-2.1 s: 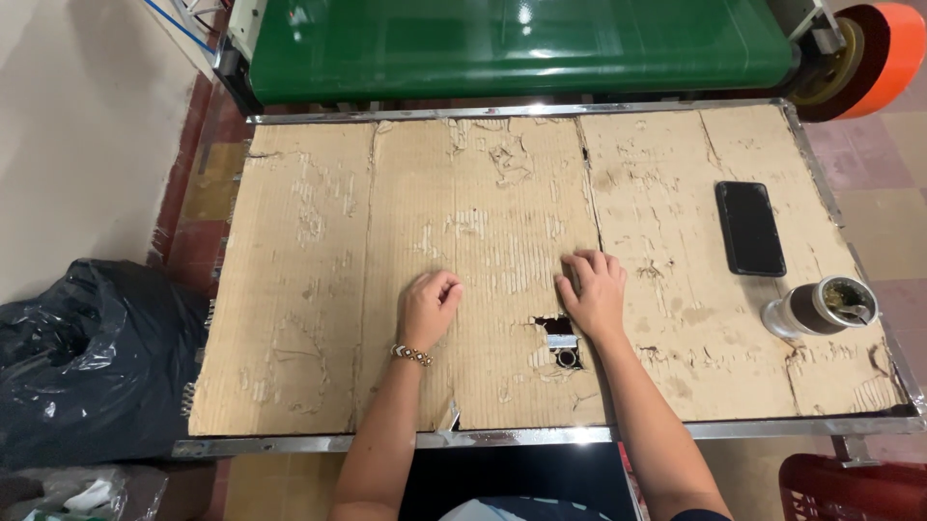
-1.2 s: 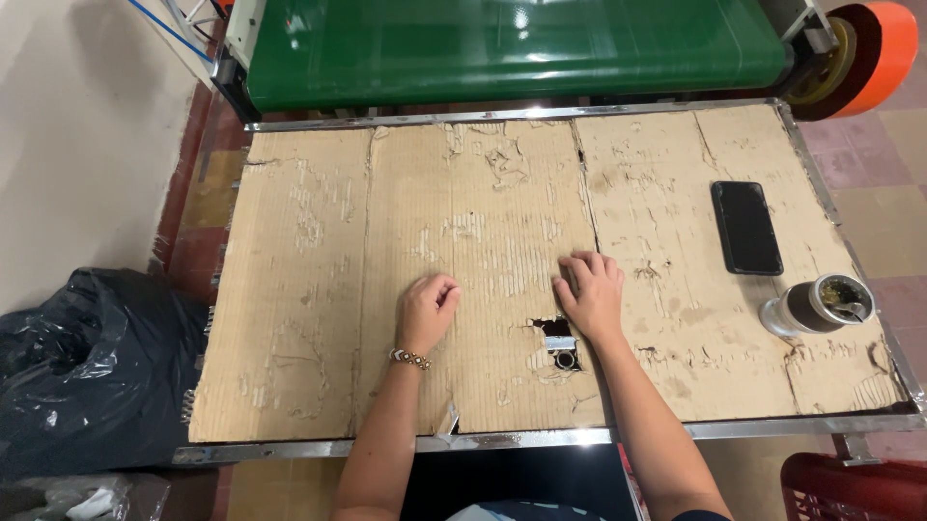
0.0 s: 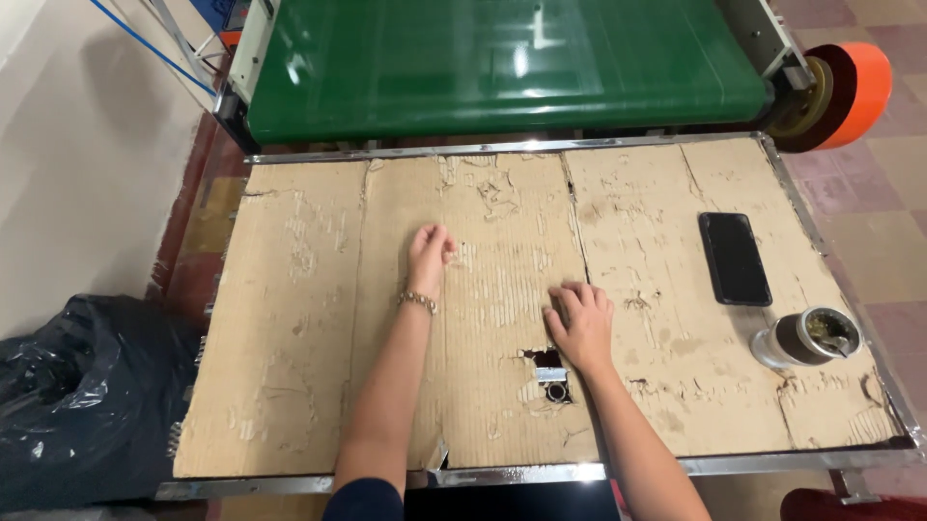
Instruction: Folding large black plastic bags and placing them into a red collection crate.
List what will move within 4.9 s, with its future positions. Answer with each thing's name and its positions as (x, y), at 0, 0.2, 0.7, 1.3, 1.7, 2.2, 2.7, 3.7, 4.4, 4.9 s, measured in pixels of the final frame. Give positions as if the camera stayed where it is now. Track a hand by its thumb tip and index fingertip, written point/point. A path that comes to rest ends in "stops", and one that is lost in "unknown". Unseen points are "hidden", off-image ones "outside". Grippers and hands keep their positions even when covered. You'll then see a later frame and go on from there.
large black plastic bag: hidden hidden (443, 43) (448, 116) (451, 248) (457, 358) (452, 338) (452, 390) (466, 247) (458, 241)
left hand: (444, 227)/(444, 231) (436, 189)/(436, 200) (440, 141)/(442, 154) (422, 163)/(422, 169) (377, 297)/(391, 290) (360, 493)/(359, 478) (278, 399)/(257, 412) (248, 470)/(248, 446) (267, 252)/(270, 241) (289, 363)/(285, 372)
right hand: (547, 312)/(551, 295) (547, 312)/(550, 295) (543, 312)/(547, 295) (546, 306)/(551, 298) (612, 300)/(573, 280) (611, 383)/(619, 375) (599, 381)/(613, 382) (682, 447)/(676, 447) (670, 229)/(679, 225) (637, 329)/(641, 335)

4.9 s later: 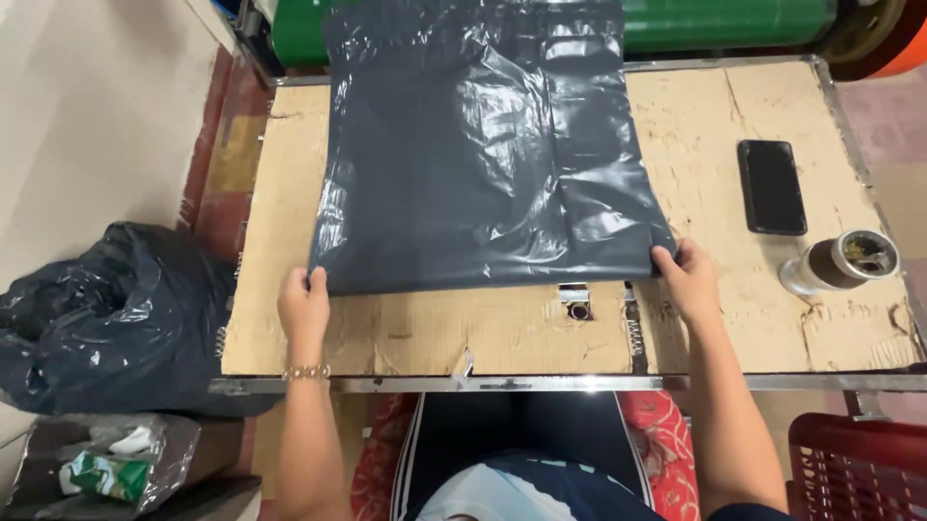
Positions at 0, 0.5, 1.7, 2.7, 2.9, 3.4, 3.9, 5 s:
large black plastic bag: (485, 152) (488, 223) (487, 224) (492, 253) (492, 253) (505, 259) (494, 221) (494, 261)
left hand: (321, 273)/(317, 282) (331, 370)/(319, 365) (485, 193)/(479, 169) (378, 184)/(371, 165) (335, 186)/(334, 157) (370, 154)/(368, 136) (319, 161)/(324, 166) (451, 313)/(430, 270)
right hand: (659, 249)/(662, 256) (664, 363)/(684, 352) (575, 138)/(601, 112) (619, 164)/(619, 155) (622, 164)/(618, 160) (626, 137)/(615, 126) (685, 154)/(685, 158) (526, 325)/(550, 266)

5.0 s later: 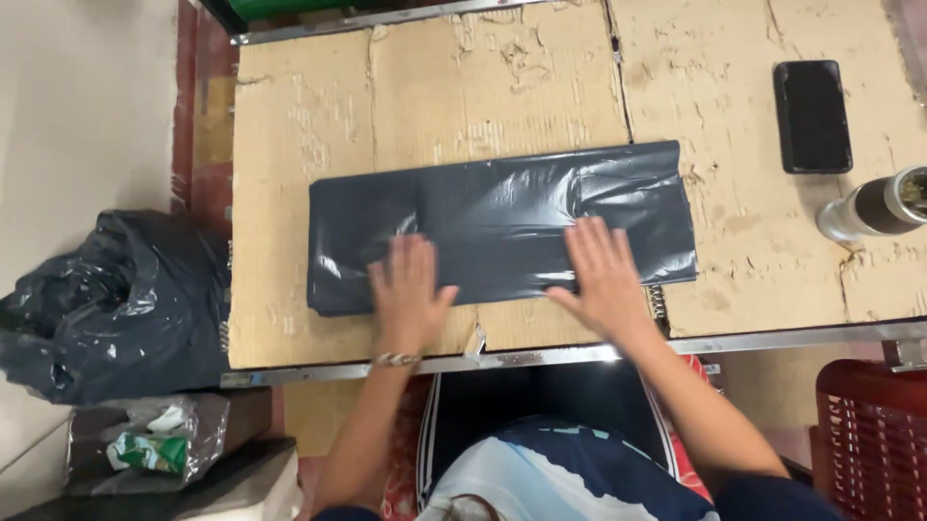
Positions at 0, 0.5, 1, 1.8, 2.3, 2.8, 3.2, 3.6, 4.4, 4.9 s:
large black plastic bag: (501, 229) (502, 225) (491, 221) (579, 232) (583, 235) (639, 279) outside outside outside outside
left hand: (459, 288)/(433, 244) (505, 206)/(493, 165) (375, 274)/(332, 235) (467, 218)/(488, 264) (502, 215)/(482, 221) (619, 259)/(617, 253) (697, 313)/(710, 287) (579, 236)/(584, 229) (560, 238)/(565, 234) (555, 242)/(560, 235)
right hand: (540, 296)/(563, 230) (485, 201)/(510, 154) (612, 195)/(658, 154) (583, 303)/(573, 315) (592, 335)/(595, 323) (663, 348)/(680, 310) outside unknown

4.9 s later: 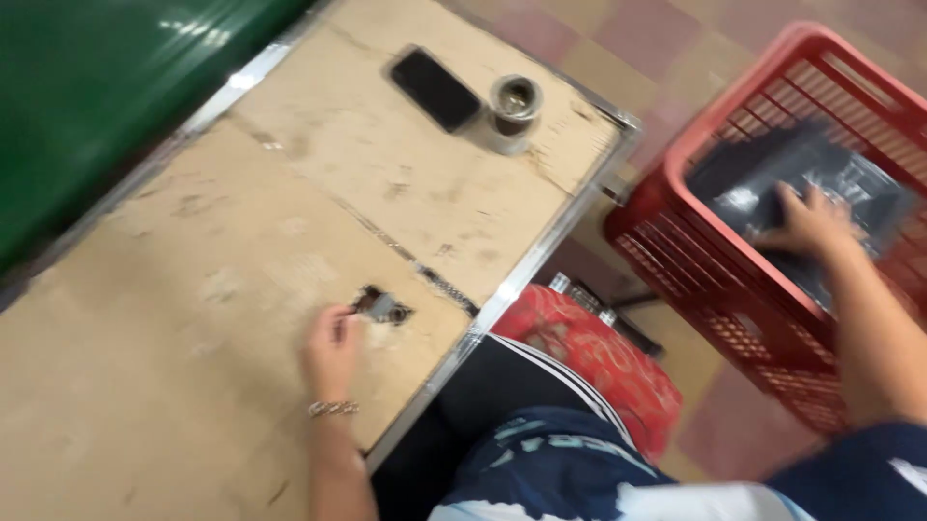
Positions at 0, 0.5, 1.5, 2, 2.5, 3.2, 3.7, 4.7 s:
left hand: (351, 320)/(350, 312) (316, 319)/(315, 314) (275, 349)/(274, 347) (276, 349)/(270, 347) (275, 350)/(273, 350) (273, 349)/(273, 350) (168, 282)/(175, 288) (57, 242)/(106, 228)
right hand: (746, 241)/(776, 183) (653, 220)/(650, 171) (344, 273)/(335, 260) (343, 274)/(333, 260) (343, 274)/(333, 261) (343, 273)/(334, 261) (339, 274)/(332, 264) (332, 276)/(331, 267)

